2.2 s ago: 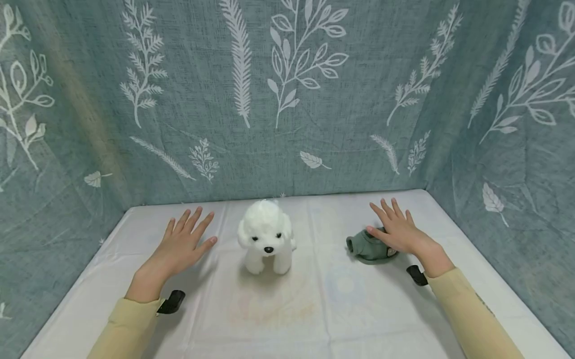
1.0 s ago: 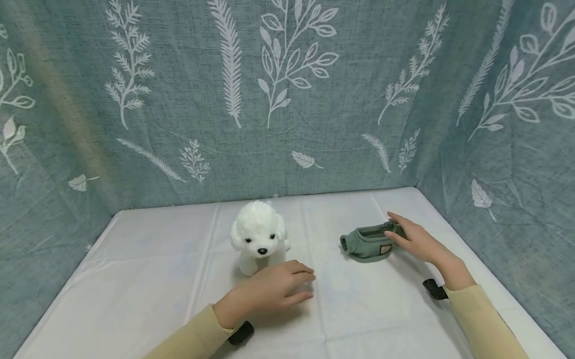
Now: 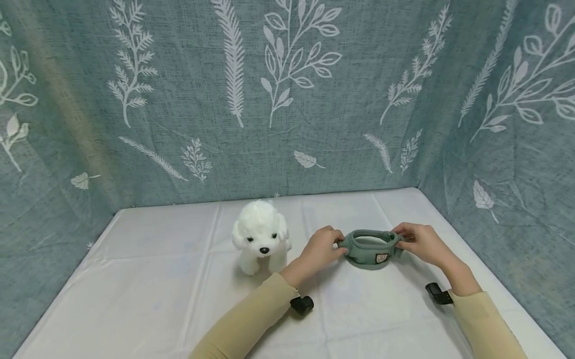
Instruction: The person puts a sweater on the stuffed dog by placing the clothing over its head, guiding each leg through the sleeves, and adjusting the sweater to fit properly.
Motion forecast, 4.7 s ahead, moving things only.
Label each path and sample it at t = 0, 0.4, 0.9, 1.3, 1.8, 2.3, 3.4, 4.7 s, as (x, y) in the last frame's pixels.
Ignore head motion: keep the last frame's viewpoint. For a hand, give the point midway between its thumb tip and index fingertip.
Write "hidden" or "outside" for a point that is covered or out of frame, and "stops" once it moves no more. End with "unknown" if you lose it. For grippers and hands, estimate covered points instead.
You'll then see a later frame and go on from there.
small green sweater: (370, 249) (368, 249) (353, 238) (312, 215) (267, 206) (258, 218) stops
left hand: (333, 245) (329, 243) (317, 230) (274, 204) (227, 195) (219, 207) (227, 231) (235, 234)
right hand: (379, 237) (376, 235) (365, 218) (330, 197) (287, 190) (274, 197) (282, 228) (267, 233)

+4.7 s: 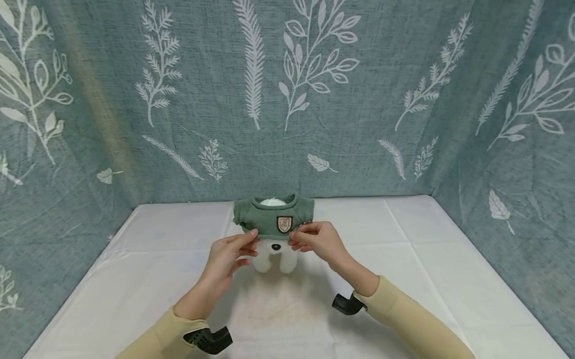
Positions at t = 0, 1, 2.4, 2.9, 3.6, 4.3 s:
small green sweater: (273, 219) (276, 231) (274, 235) (273, 240) (275, 242) (275, 245)
left hand: (249, 232) (243, 247) (216, 217) (249, 212) (256, 215) (252, 218)
right hand: (280, 233) (288, 244) (301, 219) (278, 210) (273, 215) (278, 219)

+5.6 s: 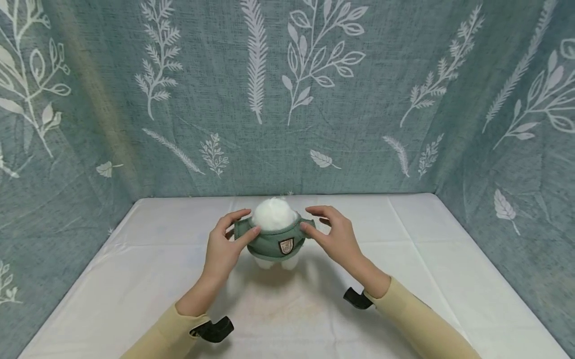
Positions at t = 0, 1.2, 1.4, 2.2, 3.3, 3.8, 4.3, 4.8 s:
small green sweater: (275, 242) (277, 241) (276, 242) (279, 245) (279, 256) stops
left hand: (246, 217) (265, 210) stops
right hand: (292, 217) (278, 241) (278, 240) (279, 254) (273, 269) (279, 254) (297, 222) (295, 230)

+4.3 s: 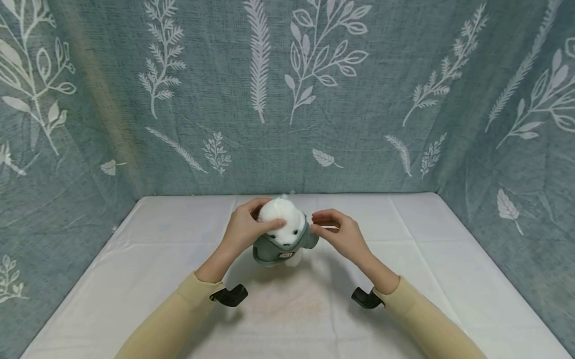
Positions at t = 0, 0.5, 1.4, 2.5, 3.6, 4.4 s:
left hand: (271, 210) (270, 210) (268, 210) (248, 213) (242, 240) (244, 234)
right hand: (299, 221) (297, 229) (294, 241) (270, 211) (270, 212) (292, 222)

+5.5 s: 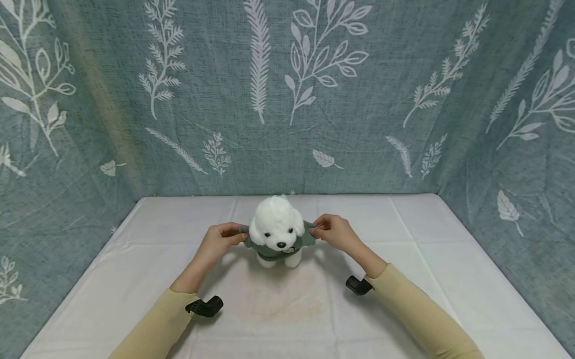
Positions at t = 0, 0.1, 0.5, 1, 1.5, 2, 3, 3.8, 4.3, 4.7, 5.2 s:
white stuffed dog: (278, 232) (278, 232) (278, 232) (278, 232) (276, 232) (278, 232) (293, 235) (291, 231) (290, 227) (294, 229) (299, 246)
small green sweater: (277, 252) (277, 252) (276, 252) (277, 252) (276, 253) (277, 253) (297, 250) (295, 240) (289, 230) stops
left hand: (238, 230) (238, 229) (239, 225) (236, 227) (252, 212) (257, 214) (265, 206) (264, 207) (260, 205) (264, 204) (268, 213)
right hand: (299, 228) (300, 224) (293, 224) (295, 225) (285, 216) (281, 220) (286, 214) (304, 214) (299, 220) (300, 224) (301, 232)

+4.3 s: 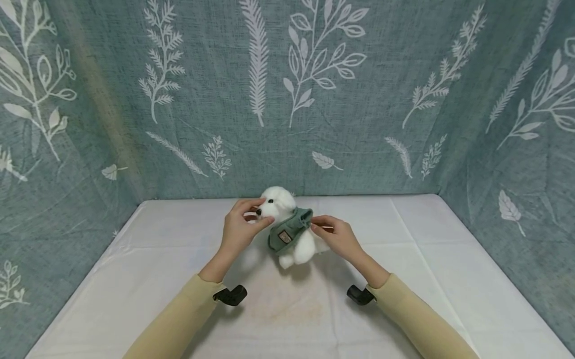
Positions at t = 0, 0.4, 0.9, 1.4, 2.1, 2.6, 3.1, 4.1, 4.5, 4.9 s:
white stuffed dog: (289, 228) (293, 231) (299, 247) (299, 249) (295, 254) stops
small green sweater: (289, 231) (291, 231) (289, 233) (289, 234) (289, 233) (293, 230) (295, 229) (291, 244) stops
left hand: (260, 207) (264, 206) (268, 215) (267, 217) (262, 217) (279, 232) (282, 238) (278, 236) (263, 235) (267, 237)
right hand: (299, 222) (300, 225) (301, 234) (303, 235) (304, 232) (304, 242) (299, 245) stops

